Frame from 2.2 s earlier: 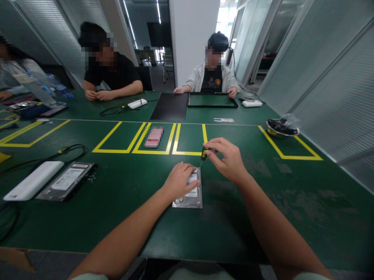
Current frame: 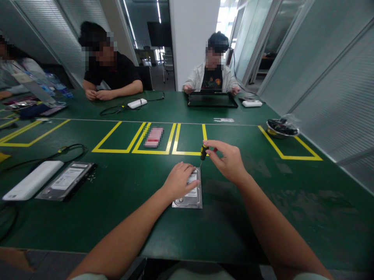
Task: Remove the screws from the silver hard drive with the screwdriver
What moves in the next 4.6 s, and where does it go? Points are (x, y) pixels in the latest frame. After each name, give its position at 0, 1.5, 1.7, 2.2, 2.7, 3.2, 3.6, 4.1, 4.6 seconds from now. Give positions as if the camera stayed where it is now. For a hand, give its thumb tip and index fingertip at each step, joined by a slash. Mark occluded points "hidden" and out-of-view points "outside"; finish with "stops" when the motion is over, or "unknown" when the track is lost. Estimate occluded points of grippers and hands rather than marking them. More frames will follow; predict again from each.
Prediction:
left hand: (199, 181)/(198, 171) (199, 181)/(198, 170) (199, 181)/(198, 171) (199, 177)/(196, 171) (199, 170)/(198, 169) stops

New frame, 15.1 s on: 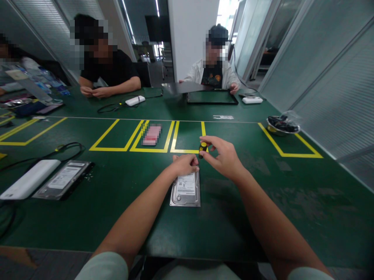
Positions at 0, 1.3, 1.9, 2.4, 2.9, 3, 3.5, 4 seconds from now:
black and yellow screwdriver: (202, 151) (220, 145) (227, 158) (231, 164) stops
left hand: (197, 169)/(195, 165) (197, 169)/(195, 165) (197, 169)/(195, 165) (197, 169)/(195, 166) (198, 169)/(195, 164) (198, 169)/(195, 163) (186, 201)/(183, 160) (179, 207)/(179, 185)
right hand: (204, 152)/(199, 140) (216, 150)/(216, 137) (228, 164)/(225, 162) (228, 171)/(227, 167) (229, 174)/(228, 170) stops

